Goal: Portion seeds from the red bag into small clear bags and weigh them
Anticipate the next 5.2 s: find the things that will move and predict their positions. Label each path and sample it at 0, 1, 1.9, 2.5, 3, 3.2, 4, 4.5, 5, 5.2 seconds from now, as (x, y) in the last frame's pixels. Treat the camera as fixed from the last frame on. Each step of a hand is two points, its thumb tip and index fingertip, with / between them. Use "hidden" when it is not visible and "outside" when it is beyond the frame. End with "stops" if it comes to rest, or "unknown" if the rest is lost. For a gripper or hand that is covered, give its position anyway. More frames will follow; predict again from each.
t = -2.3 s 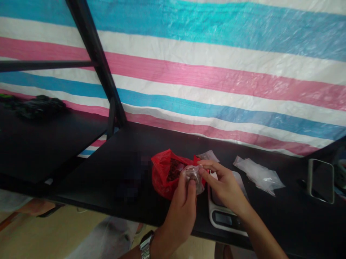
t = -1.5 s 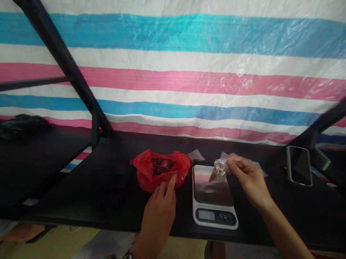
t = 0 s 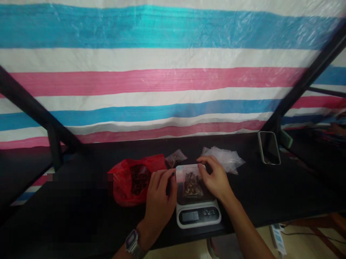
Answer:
small clear zip bag of seeds: (192, 186) (193, 184) (189, 178) (189, 178) (149, 186) (146, 189) (151, 193) (152, 189) (168, 175) (186, 174)
left hand: (171, 177)/(176, 171) (189, 208)/(190, 183) (175, 181)/(173, 172) (170, 178)/(170, 171) (142, 180)/(153, 179) (141, 183)/(154, 183) (147, 184)/(156, 188) (150, 180)/(161, 182) (149, 186)/(153, 172) (158, 182)/(161, 169)
right hand: (200, 163)/(197, 162) (209, 148)/(207, 159) (198, 154)/(198, 159) (192, 159)/(194, 164) (146, 168)/(145, 165) (140, 177)/(136, 174) (142, 176)/(144, 187) (148, 174)/(146, 181) (177, 165)/(178, 164) (194, 161)/(194, 161)

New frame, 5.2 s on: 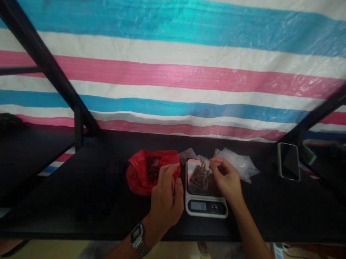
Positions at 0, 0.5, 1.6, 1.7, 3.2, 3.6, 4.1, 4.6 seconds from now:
small clear zip bag of seeds: (201, 174) (202, 174) (202, 174) (202, 174) (179, 173) (179, 176) (185, 175) (202, 143)
left hand: (176, 177)/(180, 165) (180, 179)/(186, 172) (178, 186)/(186, 179) (178, 186)/(186, 180) (173, 161)/(179, 170) (175, 165)/(180, 168) (181, 169)/(186, 171) (157, 182)/(169, 173)
right hand: (211, 162)/(210, 162) (221, 160)/(218, 161) (226, 155)/(222, 161) (226, 156)/(222, 162) (189, 165)/(192, 152) (186, 165)/(188, 155) (185, 167)/(189, 161) (203, 135)/(202, 136)

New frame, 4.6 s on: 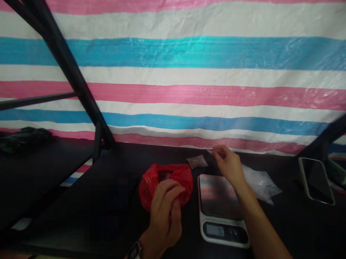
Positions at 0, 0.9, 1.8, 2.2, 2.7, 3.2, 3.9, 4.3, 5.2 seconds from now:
small clear zip bag of seeds: (214, 156) hidden (210, 164) stops
small clear zip bag: hidden hidden (213, 177) (180, 193) (176, 201) (181, 228) (180, 212) (161, 209) (147, 208)
left hand: (173, 199)/(184, 190) (157, 188)/(162, 174) (202, 203)/(196, 184) (188, 201)/(178, 177) (186, 208)/(178, 186) (181, 216)/(187, 200) (192, 220)/(185, 202) (166, 206)/(165, 199) (150, 199)/(147, 192)
right hand: (214, 149)/(213, 149) (202, 163)/(196, 168) (219, 178)/(216, 180) (189, 195)/(184, 197) (189, 198)/(184, 203) (184, 217)/(172, 196) (185, 197)/(181, 187) (174, 180)/(169, 179) (159, 184)/(158, 185)

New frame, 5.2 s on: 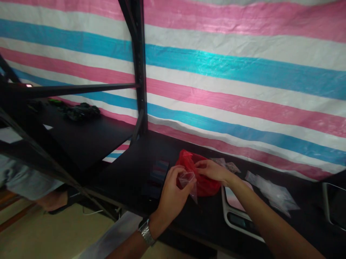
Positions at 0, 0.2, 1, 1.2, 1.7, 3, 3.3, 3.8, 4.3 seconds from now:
small clear zip bag: (189, 184) (190, 182) (198, 181) (195, 181) (182, 182) (193, 174) (199, 180) stops
small clear scoop cup: (200, 168) (200, 168) (204, 173) (201, 172) (195, 163) (206, 169) (210, 165) (203, 170) hidden
left hand: (192, 178)/(188, 173) (198, 180)/(192, 172) (204, 183)/(201, 170) (202, 183)/(199, 170) (188, 180)/(183, 167) (198, 176)/(192, 161) (206, 182)/(201, 169) (205, 180)/(200, 167) (206, 181)/(199, 168)
right hand: (193, 171)/(191, 172) (198, 165)/(199, 167) (206, 177)/(205, 174) (204, 178)/(203, 175) (195, 167)/(194, 167) (201, 168)/(203, 170) (209, 163)/(211, 166) (205, 174)/(204, 170) (193, 176)/(190, 178)

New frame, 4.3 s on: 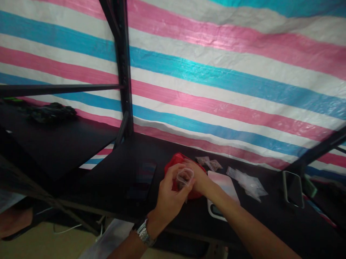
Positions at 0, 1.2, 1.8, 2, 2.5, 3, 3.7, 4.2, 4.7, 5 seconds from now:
small clear zip bag: (184, 178) (177, 189) (180, 178) (181, 178) (177, 178) (167, 184) (163, 178) (176, 176) (182, 174) (174, 172)
small clear scoop cup: hidden hidden (190, 168) (186, 169) (194, 168) (183, 176) (179, 180) (187, 165) (187, 163) (188, 171)
left hand: (191, 178)/(184, 166) (184, 184)/(181, 179) (184, 179)/(181, 169) (187, 177)/(184, 168) (182, 178)/(178, 170) (176, 182)/(172, 177) (170, 172)/(166, 170) (182, 175)/(177, 165) (190, 172)/(186, 163) (182, 169)/(178, 165)
right hand: (180, 175)/(178, 177) (184, 183)/(181, 185) (191, 165)/(190, 167) (188, 168)/(187, 166) (190, 169)/(190, 167) (182, 177)/(181, 177) (176, 177)/(177, 178) (188, 162)/(188, 160) (190, 166)/(187, 160) (188, 173)/(190, 170)

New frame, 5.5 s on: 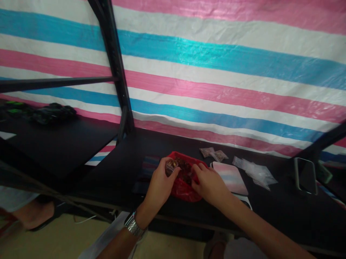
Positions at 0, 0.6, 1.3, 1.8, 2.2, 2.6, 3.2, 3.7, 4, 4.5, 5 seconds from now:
small clear zip bag: (172, 168) (168, 169) (163, 163) (187, 172) (188, 167) (183, 166) (192, 163) (202, 163) (196, 175) (191, 178) (193, 167)
left hand: (178, 167)/(175, 161) (178, 165)/(171, 161) (173, 159)/(167, 157) (193, 169)/(189, 161) (195, 168)/(190, 157) (190, 164)/(185, 155) (199, 170)/(188, 149) (200, 154)/(198, 157) (188, 165)/(189, 168) (185, 168)/(186, 171) (190, 167)/(192, 163)
right hand: (195, 179)/(192, 171) (190, 161)/(190, 157) (180, 164)/(178, 164) (201, 159)/(199, 159) (196, 165)/(192, 160) (195, 159)/(195, 159) (201, 161)/(199, 162) (210, 159)/(209, 164) (199, 163)/(197, 167) (192, 164)/(191, 169) (201, 161)/(197, 163)

